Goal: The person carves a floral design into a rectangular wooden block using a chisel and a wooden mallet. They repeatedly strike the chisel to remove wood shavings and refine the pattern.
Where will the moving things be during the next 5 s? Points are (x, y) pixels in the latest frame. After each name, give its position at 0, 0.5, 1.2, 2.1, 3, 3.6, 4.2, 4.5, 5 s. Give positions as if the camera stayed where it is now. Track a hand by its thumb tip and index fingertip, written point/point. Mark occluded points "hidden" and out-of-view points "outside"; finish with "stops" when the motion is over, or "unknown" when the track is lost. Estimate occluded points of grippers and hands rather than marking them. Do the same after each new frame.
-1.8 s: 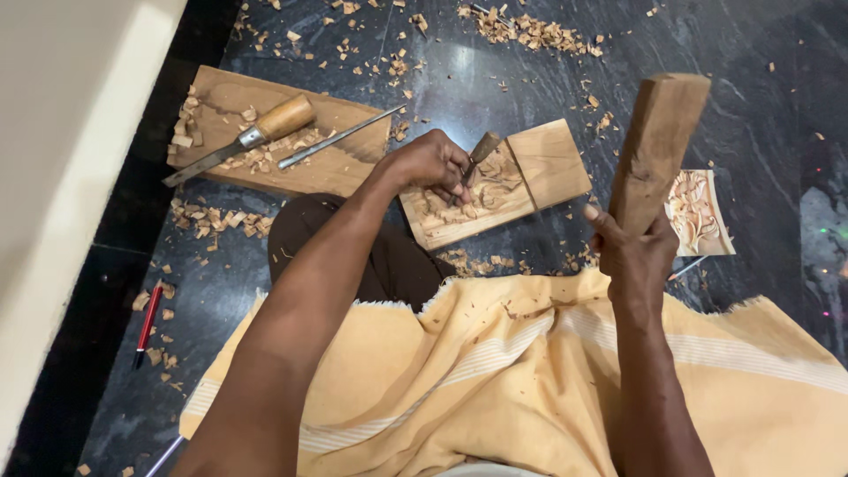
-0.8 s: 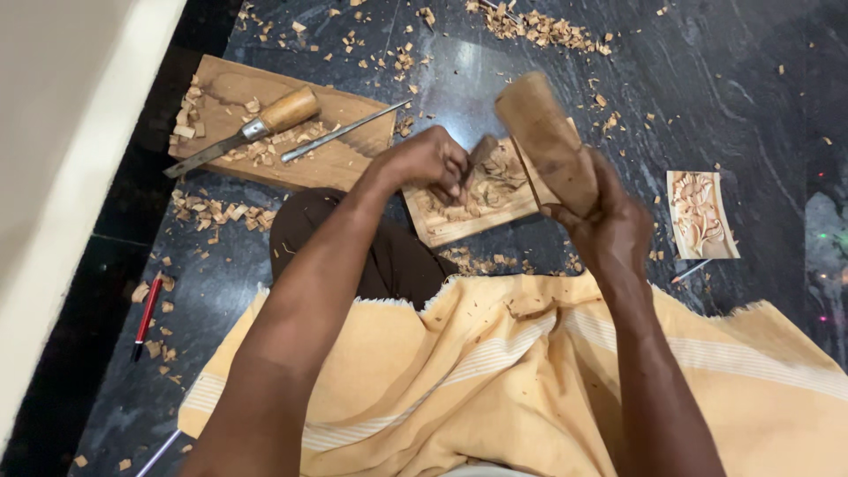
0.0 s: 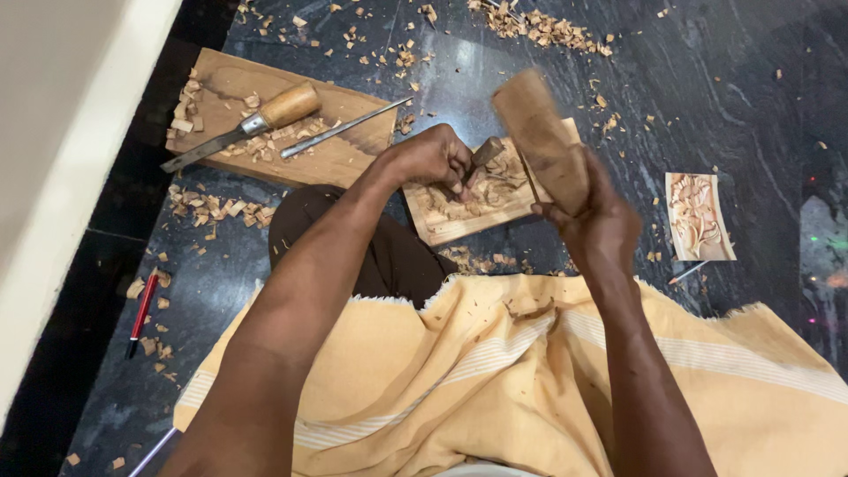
wooden block mallet: (542, 140) (545, 155) (566, 145) (549, 151) (588, 124) (632, 184) (587, 166) (559, 153) (560, 146)
small dark-handled carving chisel: (480, 160) (473, 163) (472, 151) (459, 154) (468, 123) (493, 180) stops
left hand: (455, 187)/(469, 186) (448, 192)/(460, 188) (452, 184)/(463, 182) (444, 181)/(456, 176) (461, 156)/(472, 141) (475, 211)/(489, 202) stops
right hand: (569, 180)/(585, 148) (537, 223)/(582, 166) (545, 215)/(596, 163) (531, 211)/(571, 182) (550, 182)/(580, 166) (583, 234)/(608, 226) (560, 232)/(604, 197) (563, 223)/(605, 153) (563, 215)/(602, 143)

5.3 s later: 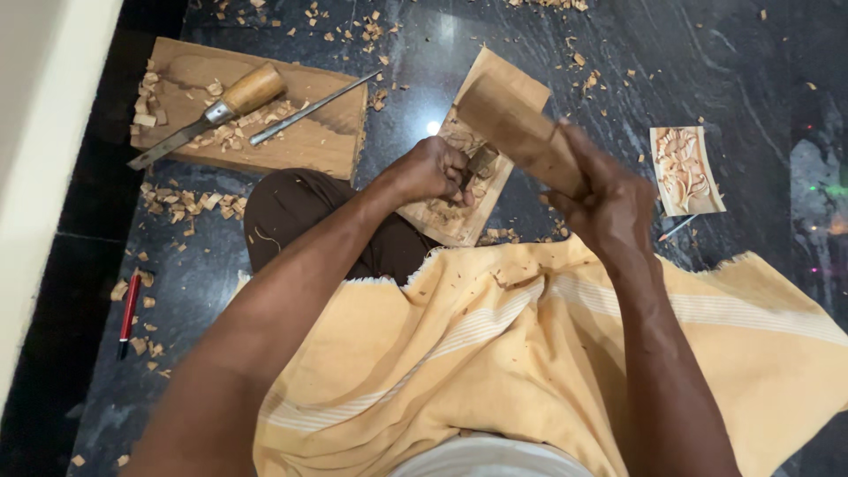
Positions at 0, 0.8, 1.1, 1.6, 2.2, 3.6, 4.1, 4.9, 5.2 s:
wooden block mallet: (525, 135) (555, 117) (522, 125) (523, 121) (570, 121) (549, 108) (528, 115) (516, 125) (558, 120)
small dark-handled carving chisel: (477, 166) (469, 152) (472, 155) (475, 154) (457, 132) (466, 146) (470, 151) (471, 158) (454, 138)
left hand: (460, 195)/(469, 188) (454, 185)/(465, 179) (457, 187)/(466, 183) (456, 186)/(468, 181) (453, 169)/(459, 161) (451, 176)/(461, 171) (449, 182)/(464, 178) (452, 189)/(462, 181) (451, 168)/(459, 162)
right hand: (543, 199)/(564, 124) (541, 197)/(596, 121) (538, 198)/(564, 126) (533, 190)/(561, 113) (551, 195)/(603, 125) (535, 183)/(586, 105) (530, 189)/(568, 111) (532, 194)/(552, 118) (544, 193)/(597, 120)

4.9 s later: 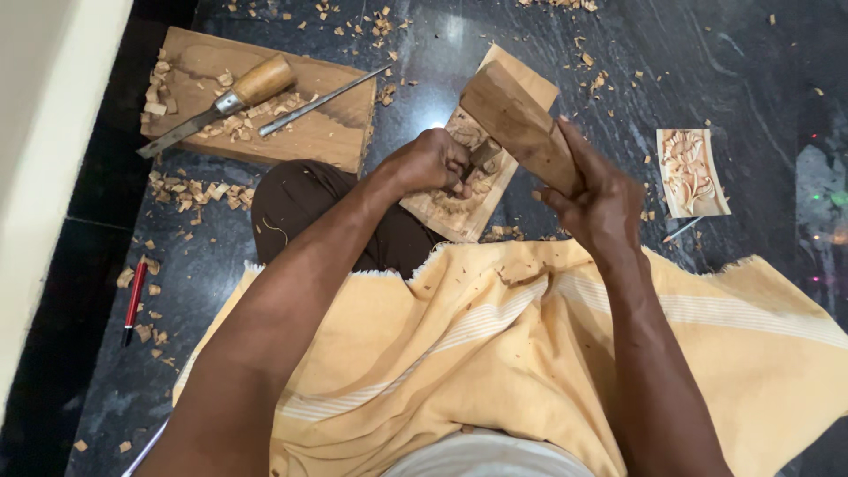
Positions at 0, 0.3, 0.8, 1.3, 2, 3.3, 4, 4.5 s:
wooden block mallet: (525, 127) (567, 124) (552, 111) (526, 133) (562, 138) (527, 134) (580, 118) (569, 113)
small dark-handled carving chisel: (478, 159) (463, 139) (472, 151) (474, 158) (460, 131) (473, 155) (454, 118) (468, 153)
left hand: (459, 189)/(468, 182) (459, 169)/(467, 163) (460, 181)/(468, 176) (458, 187)/(469, 180) (455, 161)/(461, 155) (453, 184)/(467, 179) (454, 157)/(459, 148) (450, 182)/(462, 176)
right hand: (539, 196)/(562, 121) (551, 196)/(606, 124) (542, 189)/(593, 112) (534, 201)/(565, 130) (549, 210)/(599, 139) (537, 201)/(561, 128) (561, 192)/(619, 122) (550, 192)/(612, 117)

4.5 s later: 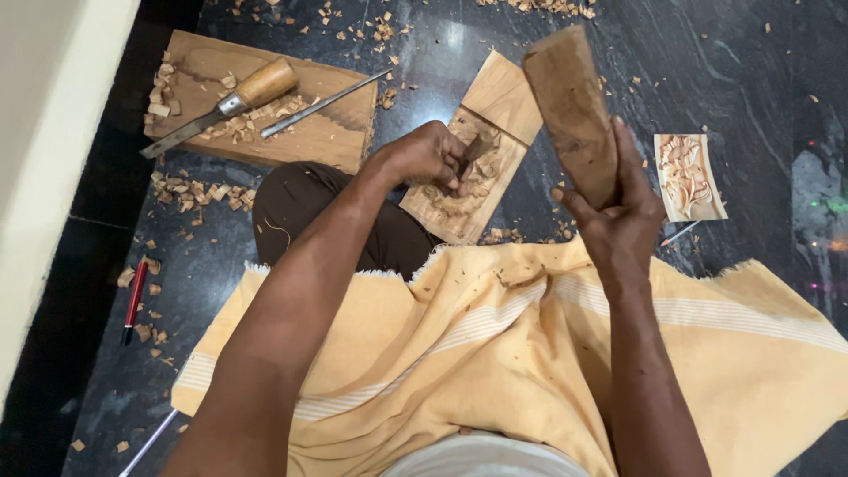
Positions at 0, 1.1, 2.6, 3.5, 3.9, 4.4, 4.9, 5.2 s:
wooden block mallet: (574, 117) (550, 134) (590, 122) (540, 139) (582, 133) (568, 120) (521, 144) (560, 151)
small dark-handled carving chisel: (472, 155) (473, 153) (472, 151) (452, 148) (450, 142) (459, 156) (464, 161) (407, 95)
left hand: (453, 183)/(465, 177) (453, 186)/(462, 181) (453, 181)/(466, 174) (436, 176)/(445, 172) (446, 170)/(455, 159) (448, 184)/(460, 177) (447, 187)/(458, 184) (414, 130)/(419, 120)
right hand: (554, 195)/(617, 121) (538, 206)/(593, 135) (560, 194)/(628, 126) (531, 208)/(581, 138) (556, 203)/(617, 140) (548, 199)/(609, 128) (523, 214)/(567, 142) (545, 212)/(587, 174)

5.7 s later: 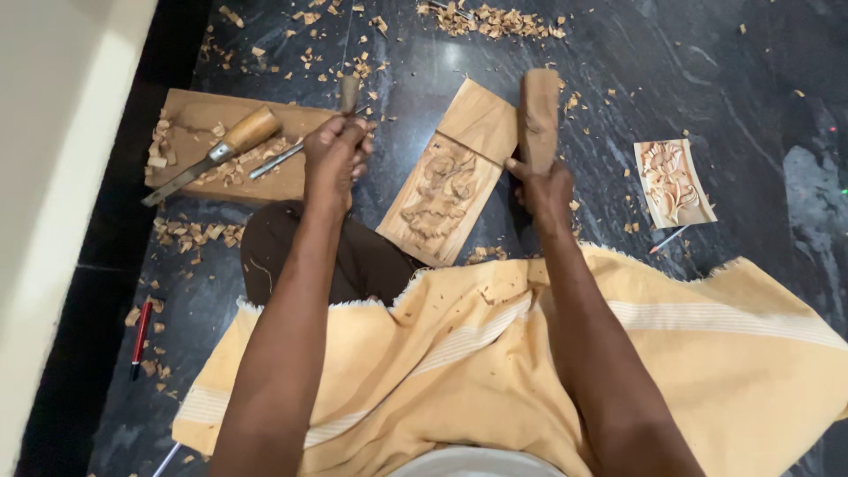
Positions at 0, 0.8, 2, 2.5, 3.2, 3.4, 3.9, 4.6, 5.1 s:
wooden block mallet: (538, 130) (573, 173) (577, 178) (561, 188) (566, 191) (565, 189) (577, 164) (628, 80) (534, 113)
small dark-handled carving chisel: (347, 109) (350, 121) (351, 131) (383, 154) (416, 186) (415, 187) (421, 183) (423, 177) (416, 186)
left hand: (361, 125)/(364, 129) (368, 132)/(369, 141) (368, 123)/(369, 115) (379, 123)/(384, 122) (420, 153)/(420, 149) (422, 157)/(422, 152) (431, 158)/(431, 154) (438, 165)/(440, 162) (427, 171)/(425, 167)
right hand: (512, 166)/(529, 172) (487, 191)/(527, 141) (557, 203)/(604, 171) (538, 230)/(576, 194) (544, 226)/(568, 209) (550, 227)/(557, 214) (555, 215)/(571, 190) (557, 135)/(628, 75) (528, 188)/(563, 141)

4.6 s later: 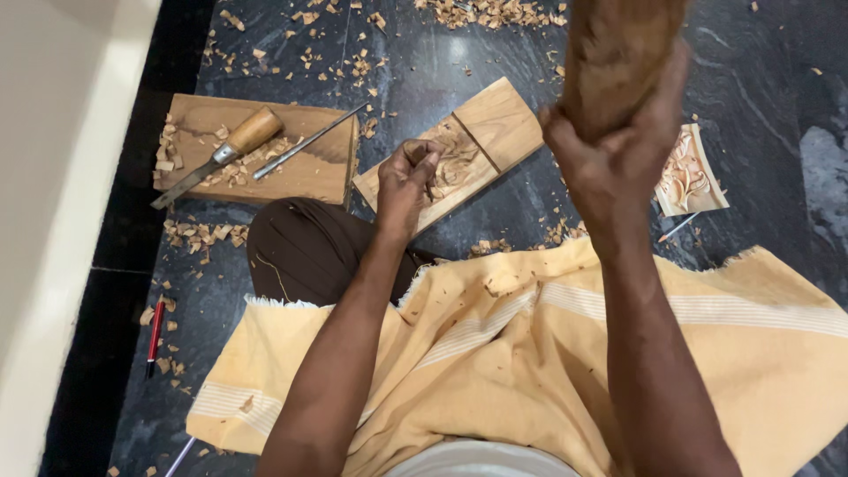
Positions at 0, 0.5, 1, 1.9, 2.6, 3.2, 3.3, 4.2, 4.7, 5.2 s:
wooden block mallet: (620, 60) (529, 99) (637, 164) (611, 166) (660, 82) (490, 134) (529, 112) (545, 84) (511, 119) (573, 138)
small dark-handled carving chisel: (421, 168) (414, 177) (440, 162) (448, 160) (452, 159) (451, 163) (443, 164) (445, 159) (453, 181) (421, 158)
left hand: (437, 156)/(438, 153) (426, 162)/(423, 158) (449, 165)/(455, 153) (450, 188)/(458, 182) (453, 187)/(459, 183) (453, 193)/(453, 187) (451, 185)/(454, 178) (446, 187)/(452, 183) (446, 193)/(454, 191) (433, 180)/(437, 172)
right hand: (551, 121)/(623, 54) (526, 177)/(561, 127) (588, 234)/(629, 205) (572, 232)/(613, 198) (577, 144)/(633, 108) (538, 184)/(542, 138) (538, 189)/(561, 144) (527, 150)/(561, 104) (531, 185)/(551, 145) (556, 206)/(592, 176)

